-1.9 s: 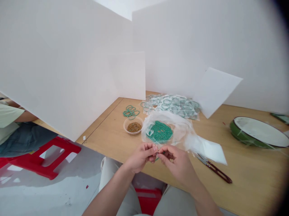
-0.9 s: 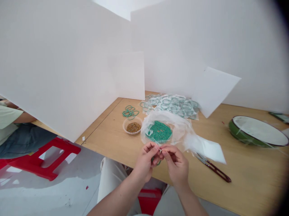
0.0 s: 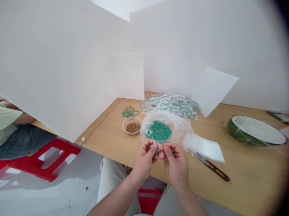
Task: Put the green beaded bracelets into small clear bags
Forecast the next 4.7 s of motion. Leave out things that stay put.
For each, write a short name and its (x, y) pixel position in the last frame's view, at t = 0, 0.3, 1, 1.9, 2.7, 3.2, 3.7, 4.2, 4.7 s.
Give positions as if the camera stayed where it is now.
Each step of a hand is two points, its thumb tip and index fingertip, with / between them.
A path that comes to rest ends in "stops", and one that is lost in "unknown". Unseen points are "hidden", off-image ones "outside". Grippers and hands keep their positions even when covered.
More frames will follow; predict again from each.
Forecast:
green beaded bracelet: (158, 151) (158, 155) (159, 151) (157, 154) (160, 155) (161, 154) (157, 155) (154, 156) (150, 156)
left hand: (157, 143)/(156, 147) (160, 147)/(159, 149) (161, 145)/(159, 150) (157, 147)/(158, 144) (161, 151)/(165, 148) (160, 149)/(161, 149) (159, 148)/(159, 150) (158, 146)/(158, 148) (158, 150)/(159, 146)
right hand: (166, 147)/(164, 148) (165, 145)/(167, 144) (164, 150)/(160, 148) (163, 150)/(166, 144) (165, 148)/(168, 146) (165, 149)/(165, 148) (164, 149)/(162, 150) (161, 149)/(159, 147) (157, 146)/(161, 141)

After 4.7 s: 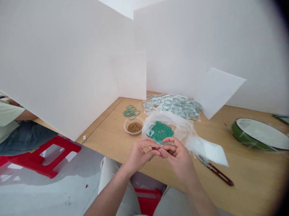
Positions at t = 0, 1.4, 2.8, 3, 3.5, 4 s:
green beaded bracelet: (152, 158) (157, 159) (159, 160) (160, 156) (155, 141) (159, 155)
left hand: (161, 152)/(162, 148) (156, 148)/(155, 153) (158, 147)/(158, 153) (157, 147)/(157, 152) (145, 137)/(145, 143) (163, 150)/(162, 155)
right hand: (160, 148)/(164, 142) (162, 150)/(158, 150) (163, 154)/(160, 152) (164, 151)/(163, 152) (181, 143)/(180, 148) (170, 141)/(170, 145)

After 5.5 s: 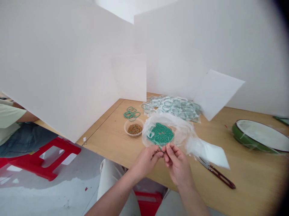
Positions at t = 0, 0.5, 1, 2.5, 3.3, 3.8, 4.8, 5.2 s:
green beaded bracelet: (162, 151) (158, 154) (162, 164) (151, 159) (157, 164) (152, 165) (156, 168) (155, 166)
left hand: (164, 152)/(164, 159) (158, 153)/(156, 159) (159, 156)/(156, 164) (156, 149)/(156, 154) (155, 150)/(154, 154) (155, 151)/(154, 155) (156, 152)/(153, 159) (159, 153)/(157, 158)
right hand: (168, 146)/(167, 149) (166, 147)/(166, 150) (161, 150)/(161, 154) (158, 152)/(160, 152) (158, 152)/(155, 153) (156, 153)/(157, 157) (159, 154)/(158, 158) (163, 150)/(160, 153)

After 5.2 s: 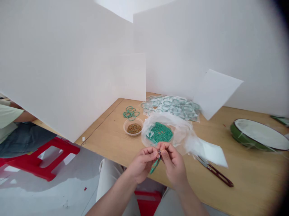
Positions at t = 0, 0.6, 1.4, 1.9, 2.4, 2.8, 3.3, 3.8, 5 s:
green beaded bracelet: (154, 166) (155, 166) (158, 165) (159, 155) (167, 160) (161, 154) (157, 147) (154, 148) (158, 162)
left hand: (159, 153)/(157, 157) (158, 152)/(160, 154) (160, 151)/(160, 154) (146, 142)/(144, 146) (166, 151)/(164, 155) (159, 144)/(157, 147) (160, 146)/(159, 149) (160, 148)/(159, 150) (154, 154)/(153, 161)
right hand: (162, 149)/(160, 152) (162, 156)/(156, 152) (165, 155)/(159, 154) (178, 146)/(178, 152) (166, 143)/(167, 148) (162, 147)/(163, 146) (159, 150)/(161, 147) (159, 151)/(157, 151) (161, 151)/(163, 154)

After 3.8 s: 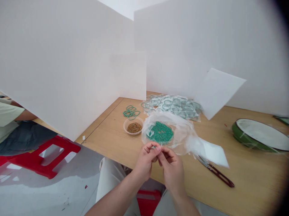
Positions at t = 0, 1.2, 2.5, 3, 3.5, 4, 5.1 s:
green beaded bracelet: (154, 148) (158, 162) (154, 166) (153, 161) (153, 160) (155, 158) (152, 161)
left hand: (160, 147)/(159, 150) (154, 153)/(153, 160) (157, 144)/(156, 147) (161, 154)/(159, 154) (158, 153)/(156, 156) (155, 149)/(155, 156) (154, 150)/(154, 154)
right hand: (159, 151)/(157, 150) (161, 150)/(163, 154) (157, 153)/(157, 156) (159, 151)/(158, 152) (158, 150)/(163, 147) (160, 153)/(163, 155) (155, 152)/(155, 156)

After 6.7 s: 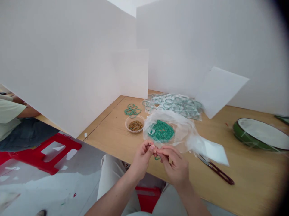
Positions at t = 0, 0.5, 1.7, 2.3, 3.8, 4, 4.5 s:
green beaded bracelet: (157, 157) (157, 146) (159, 152) (158, 147) (156, 139) (163, 139) (160, 140)
left hand: (156, 145)/(155, 149) (148, 137)/(147, 141) (154, 146)/(154, 149) (158, 138)/(158, 145) (160, 148)/(162, 148) (161, 148)/(163, 152) (164, 151)/(163, 158)
right hand: (161, 153)/(157, 153) (173, 151)/(172, 153) (167, 148)/(172, 157) (169, 146)/(169, 154) (162, 150)/(157, 150) (164, 151)/(160, 156) (164, 152)/(163, 163)

